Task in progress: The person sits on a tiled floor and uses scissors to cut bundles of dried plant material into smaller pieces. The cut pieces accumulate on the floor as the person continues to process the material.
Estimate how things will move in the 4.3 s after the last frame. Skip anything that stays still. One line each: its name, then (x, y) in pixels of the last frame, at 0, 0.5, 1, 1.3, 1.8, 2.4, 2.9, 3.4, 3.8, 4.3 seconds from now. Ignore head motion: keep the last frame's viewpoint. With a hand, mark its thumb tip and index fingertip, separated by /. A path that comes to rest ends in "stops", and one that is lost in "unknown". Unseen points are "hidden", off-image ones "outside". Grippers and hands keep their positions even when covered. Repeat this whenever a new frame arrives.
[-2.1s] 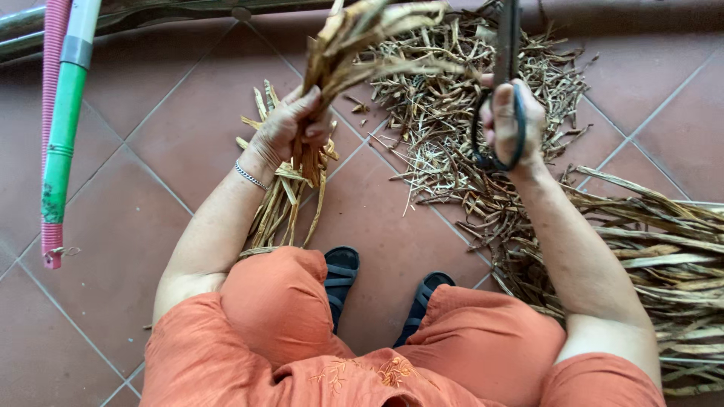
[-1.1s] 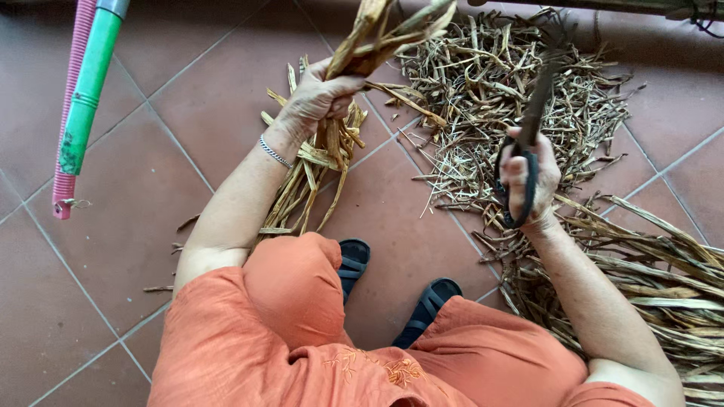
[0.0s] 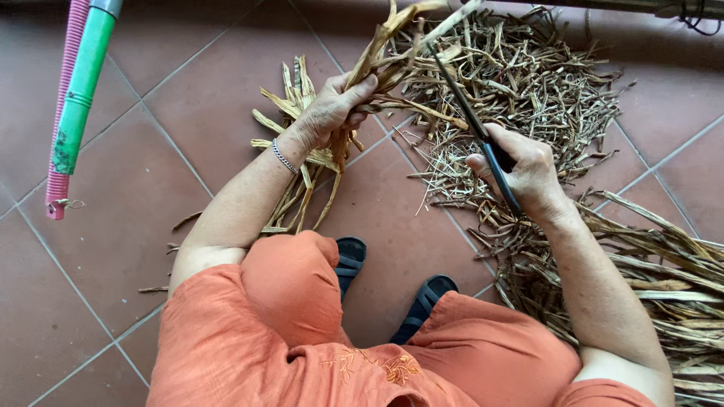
black-handled metal scissors: (484, 138) (476, 131) (476, 130) (481, 132) (508, 125) (481, 130) (471, 142) (464, 144) (459, 137) (483, 135)
small bunch of dried stalks: (360, 90) (361, 86) (364, 91) (365, 91) (279, 131) (153, 191) (246, 216) hidden hidden hidden
bundle of golden dried stalks: (303, 170) (303, 170) (303, 170) (303, 170) (303, 170) (303, 170) (303, 170) (248, 192) (246, 194) (250, 187)
left hand: (373, 79)/(381, 87) (380, 86)/(386, 81) (385, 97)/(392, 90) (383, 89)/(391, 84) unknown
right hand: (465, 160)/(481, 126) (466, 163)/(488, 121) (463, 158)/(483, 119) (474, 151)/(479, 138) (514, 123)/(508, 131) (494, 135)/(497, 146) (484, 153)/(498, 147) (480, 162)/(498, 152) (476, 158)/(493, 152) (500, 161)/(511, 147)

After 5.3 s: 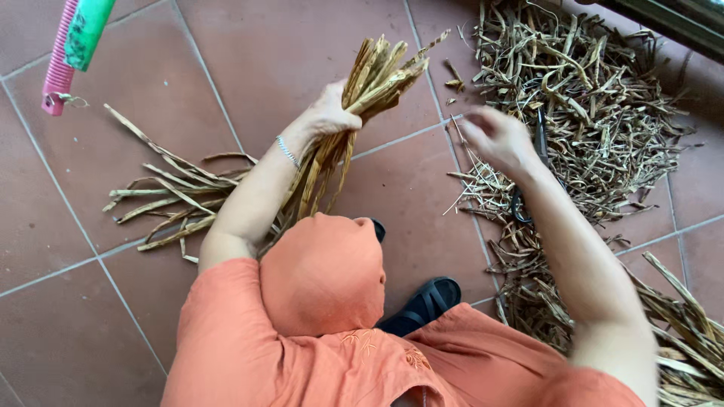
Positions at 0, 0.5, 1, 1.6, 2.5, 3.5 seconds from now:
bundle of golden dried stalks: (322, 153) (325, 165) (317, 161) (326, 162) (268, 133) (241, 105)
left hand: (359, 123)/(363, 95) (360, 152)/(381, 123) (352, 119)/(354, 92) (360, 132)/(363, 113) (291, 83)/(285, 65) (334, 106)/(322, 40)
right hand: (465, 127)/(464, 114) (459, 73)/(454, 76) unknown

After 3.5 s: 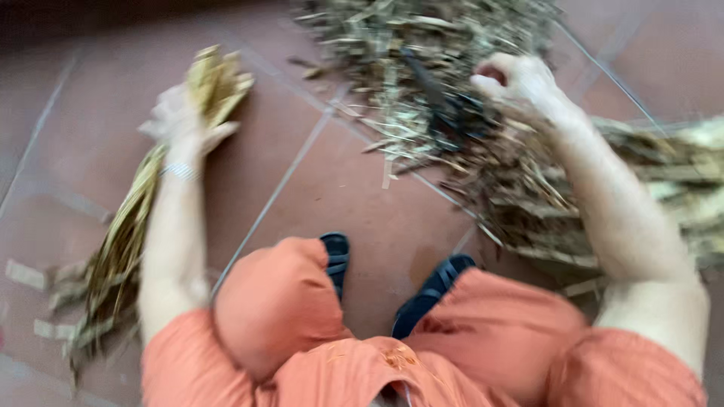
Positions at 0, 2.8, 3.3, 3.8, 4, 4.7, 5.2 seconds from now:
bundle of brownish dried stalks: hidden (531, 7) (347, 27) (348, 46) (325, 87) (312, 173) (319, 164)
left hand: (238, 131)/(184, 83) (524, 71)/outside (381, 28)/(372, 11) (363, 69)/(362, 24) (337, 129)/(329, 120) (304, 221)/(301, 216) (313, 190)/(300, 139)

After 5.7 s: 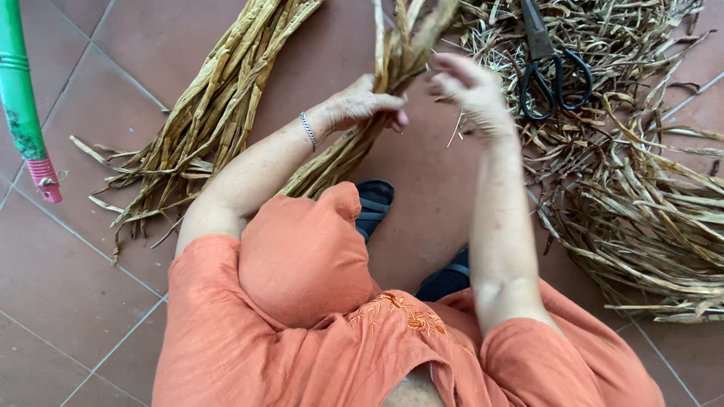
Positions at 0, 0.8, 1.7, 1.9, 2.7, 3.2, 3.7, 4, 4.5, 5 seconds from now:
black-handled metal scissors: (541, 50) (518, 68) (399, 118) (399, 117) (395, 121) (428, 92) (423, 88) (399, 87) (426, 86) (508, 70)
bundle of brownish dried stalks: (368, 122) (341, 116) (344, 114) (345, 113) (346, 112) (314, 100) (302, 96) (304, 100) (311, 101) (349, 114)
left hand: (403, 102)/(404, 95) (378, 67)/(380, 67) (383, 65)/(378, 59) (385, 66)/(382, 58) (385, 67)/(384, 60) (350, 36)/(353, 48) (325, 34)/(315, 57) (323, 42)/(316, 65) (336, 52)/(325, 70) (386, 122)/(371, 94)
right hand: (441, 76)/(444, 58) (509, 85)/(546, 58) (408, 127)/(391, 124) (404, 129)/(390, 130) (408, 128)/(381, 133) (432, 101)/(413, 100) (433, 97)/(406, 93) (426, 84)/(381, 92) (439, 88)/(405, 91) (511, 79)/(486, 68)

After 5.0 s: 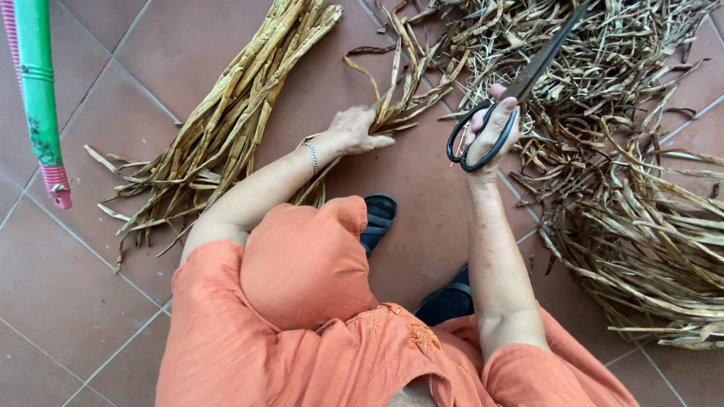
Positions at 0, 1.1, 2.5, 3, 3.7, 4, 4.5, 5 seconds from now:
black-handled metal scissors: (511, 96) (422, 106) (430, 142) (430, 128) (430, 121) (476, 119) (451, 119) (450, 112)
left hand: (392, 141)/(378, 114) (374, 74)/(384, 75) (380, 88)/(379, 88) (396, 56)/(400, 49) (391, 82)/(384, 70) (408, 53)/(398, 56) (419, 55)/(429, 54) (407, 64)/(421, 61)
right hand: (514, 104)/(490, 92) (452, 107)/(404, 108) (424, 140)/(424, 159) (426, 133)/(425, 140) (426, 125)/(420, 131) (467, 120)/(456, 122) (456, 124)/(440, 118) (465, 116)/(438, 108)

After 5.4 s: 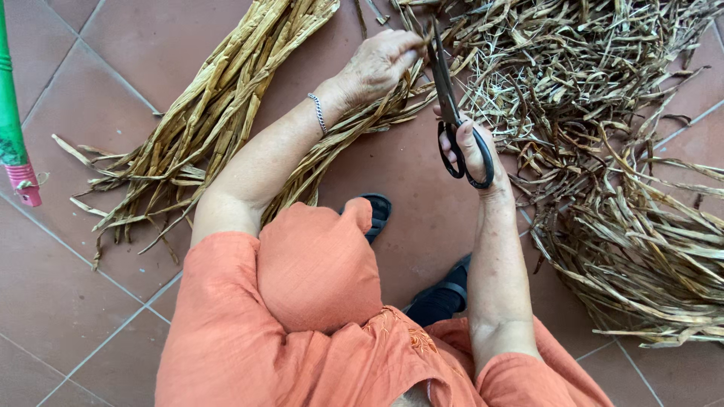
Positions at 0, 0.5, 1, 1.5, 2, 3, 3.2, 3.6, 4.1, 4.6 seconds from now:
black-handled metal scissors: (451, 113) (471, 106) (455, 116) (438, 103) (437, 89) (423, 105) (423, 108) (492, 98) (486, 99) (515, 57)
bundle of brownish dried stalks: (364, 118) (364, 118) (367, 120) (343, 110) (343, 109) (339, 108) (341, 107) (343, 113) (349, 115) (321, 109)
left hand: (415, 54)/(420, 53) (408, 35)/(412, 41) (411, 82)/(388, 60) (381, 39)/(388, 39) (379, 48)/(377, 46) (375, 45)/(377, 43) (377, 47)/(380, 46) (381, 64)/(367, 45) (370, 123)/(357, 60) (350, 85)/(342, 55)
right hand: (466, 125)/(436, 111) (471, 114)/(451, 106) (450, 119)/(438, 127) (447, 111)/(429, 100) (449, 95)/(422, 91) (423, 117)/(409, 106) (427, 115)/(409, 115) (491, 101)/(468, 102) (486, 102)/(465, 105) (510, 57)/(492, 53)

